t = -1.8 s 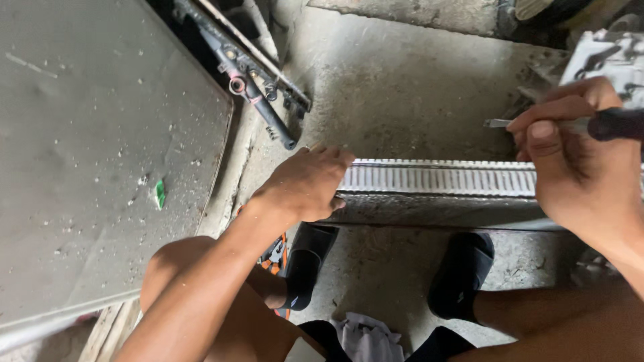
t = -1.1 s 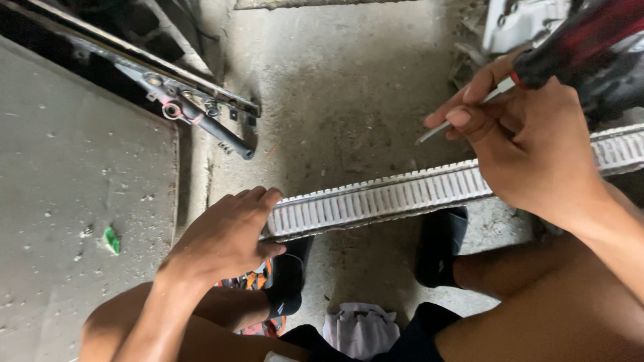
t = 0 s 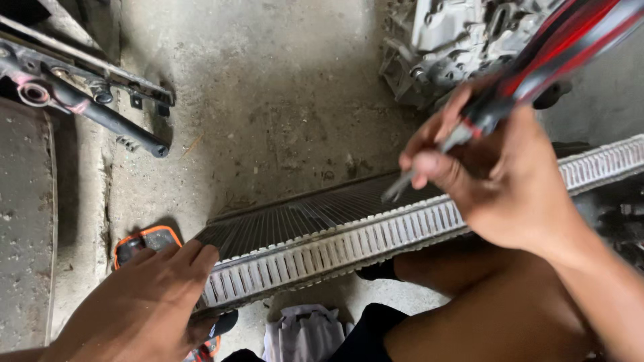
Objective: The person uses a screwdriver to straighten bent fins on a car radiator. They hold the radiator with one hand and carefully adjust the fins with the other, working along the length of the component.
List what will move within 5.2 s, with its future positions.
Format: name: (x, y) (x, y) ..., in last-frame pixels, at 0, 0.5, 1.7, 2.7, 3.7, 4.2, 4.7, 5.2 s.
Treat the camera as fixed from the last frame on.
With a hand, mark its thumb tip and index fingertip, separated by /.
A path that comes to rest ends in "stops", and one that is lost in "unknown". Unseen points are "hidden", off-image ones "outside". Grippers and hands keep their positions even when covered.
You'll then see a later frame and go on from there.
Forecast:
red and black flathead screwdriver: (493, 106) (442, 155) (438, 144) (449, 123) (76, 348) outside (63, 336) (50, 356)
aluminium car radiator core: (423, 213) (403, 221) (396, 222) (352, 245) (132, 347) (115, 341) (109, 345) (111, 345)
left hand: (193, 334)/(194, 264) (192, 319)/(204, 263) (203, 331)/(203, 276) (192, 346)/(187, 269) outside/(82, 302) outside/(86, 308) outside/(83, 310) outside/(82, 311)
right hand: (418, 160)/(443, 128) (400, 214)/(405, 179) (420, 192)/(408, 180) (408, 159)/(409, 155) (77, 325)/(60, 329) (39, 339)/outside (82, 315)/(36, 328) (75, 332)/(25, 343)

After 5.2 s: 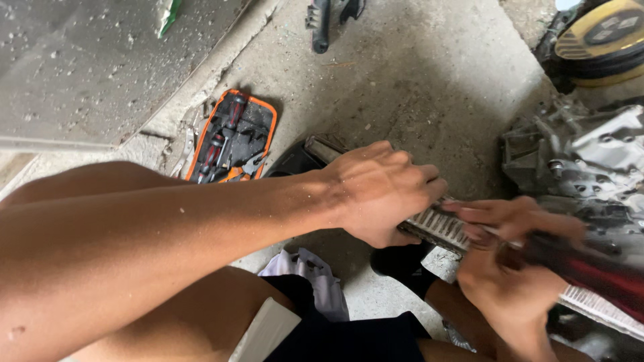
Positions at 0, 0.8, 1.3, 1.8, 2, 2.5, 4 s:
red and black flathead screwdriver: (545, 249) (536, 249) (566, 278) (552, 268) (529, 255) (520, 258) (557, 296)
aluminium car radiator core: (518, 258) (513, 257) (513, 258) (509, 258) (508, 258) stops
right hand: (477, 224)/(518, 223) (469, 218)/(511, 225) (483, 230)/(519, 228) (478, 221)/(498, 231) (459, 230)/(484, 238) (459, 238)/(497, 232) (469, 263)/(483, 249)

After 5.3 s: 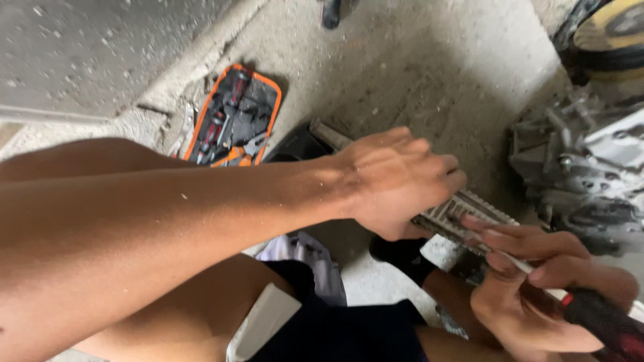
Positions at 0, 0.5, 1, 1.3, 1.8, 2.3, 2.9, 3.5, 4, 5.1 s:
red and black flathead screwdriver: (586, 309) (586, 287) (597, 288) (586, 299) (608, 328) (548, 307) (546, 313) (581, 299) (600, 330) (577, 249)
aluminium car radiator core: (528, 257) (525, 252) (533, 258) (560, 265) (574, 264) (569, 265) (569, 265) (567, 267) (571, 268) (563, 267)
left hand: (415, 236)/(432, 185) (415, 235)/(446, 182) (423, 238)/(444, 186) (437, 244)/(464, 184) (450, 246)/(479, 192) (453, 250)/(483, 195) (450, 249)/(484, 195) (443, 248)/(477, 194) (454, 248)/(487, 199) (447, 248)/(478, 197)
right hand: (483, 264)/(525, 254) (487, 263)/(514, 247) (518, 249)/(550, 251) (514, 240)/(558, 260) (514, 256)/(564, 272) (489, 253)/(523, 265) (488, 261)/(520, 266) (518, 243)/(566, 255) (517, 261)/(564, 276) (506, 229)/(536, 231)

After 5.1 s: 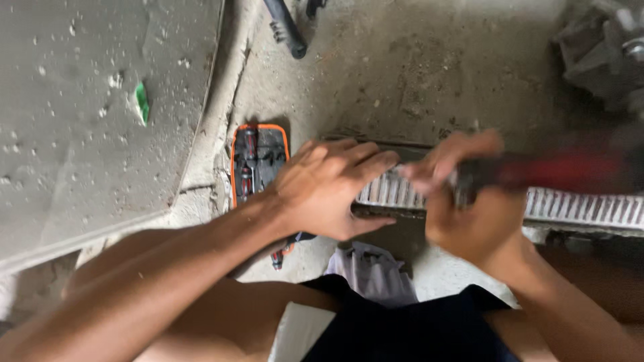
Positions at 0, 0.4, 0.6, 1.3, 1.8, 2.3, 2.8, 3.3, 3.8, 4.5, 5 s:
red and black flathead screwdriver: (498, 173) (483, 196) (482, 244) (626, 199) (514, 226) (490, 215) (478, 250) (465, 284) (577, 245) (517, 242) (478, 250)
aluminium car radiator core: (513, 196) (515, 196) (513, 200) (532, 190) (522, 193) (508, 196) (504, 200) (501, 208) (516, 213) (517, 194) (497, 203)
left hand: (383, 219)/(387, 158) (380, 223)/(386, 163) (379, 224)/(388, 166) (382, 219)/(402, 147) (379, 223)/(398, 153) (374, 224)/(388, 162) (370, 225)/(383, 163) (369, 230)/(382, 167) (370, 231)/(384, 169) (376, 221)/(389, 155) (368, 227)/(379, 168)
right hand: (420, 180)/(438, 172) (410, 201)/(425, 194) (410, 213)/(427, 210) (503, 196)/(536, 187) (427, 205)/(468, 197) (415, 208)/(443, 203) (409, 228)/(431, 213) (399, 259)/(419, 246) (462, 217)/(512, 207) (418, 213)/(463, 209) (400, 229)/(440, 219)

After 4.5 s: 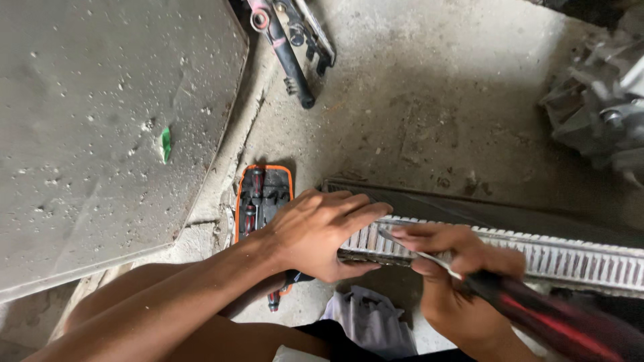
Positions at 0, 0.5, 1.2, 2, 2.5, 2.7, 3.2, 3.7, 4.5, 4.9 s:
red and black flathead screwdriver: (498, 292) (465, 299) (451, 325) (503, 337) (467, 312) (497, 323) (483, 306) (460, 298) (431, 280) (419, 296)
aluminium car radiator core: (498, 246) (480, 254) (484, 270) (497, 261) (497, 258) (493, 257) (490, 255) (484, 255) (479, 254) (480, 258)
left hand: (370, 266)/(383, 205) (363, 272)/(374, 216) (361, 280)/(373, 224) (368, 277)/(381, 223) (372, 273)/(383, 219) (374, 273)/(386, 218) (373, 273)/(383, 218) (373, 273)/(380, 217) (365, 272)/(379, 218) (367, 273)/(379, 221)
right hand: (409, 260)/(448, 258) (393, 275)/(429, 267) (395, 287)/(422, 288) (420, 287)/(468, 292) (406, 271)/(438, 271) (409, 280)/(446, 278) (406, 270)/(447, 270) (393, 265)/(424, 263) (377, 263)/(397, 256) (375, 283)/(381, 268)

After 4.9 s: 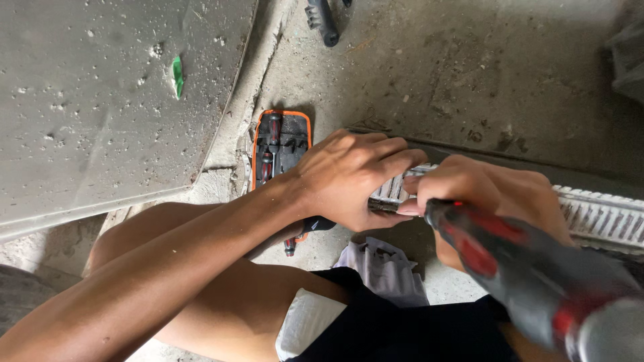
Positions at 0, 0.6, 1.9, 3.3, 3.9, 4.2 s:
red and black flathead screwdriver: (473, 233) (468, 240) (530, 248) (539, 264) (546, 275) (544, 298)
aluminium car radiator core: (543, 199) (543, 200) (552, 195) (572, 203) (562, 205) (558, 205)
left hand: (401, 213)/(421, 155) (401, 213)/(421, 152) (410, 212)/(431, 153) (419, 215)/(445, 158) (415, 213)/(438, 158) (416, 214)/(439, 158)
right hand: (417, 220)/(429, 200) (427, 231)/(421, 201) (461, 214)/(508, 212) (467, 233)/(519, 238) (496, 238)/(514, 230) (478, 252)/(470, 230)

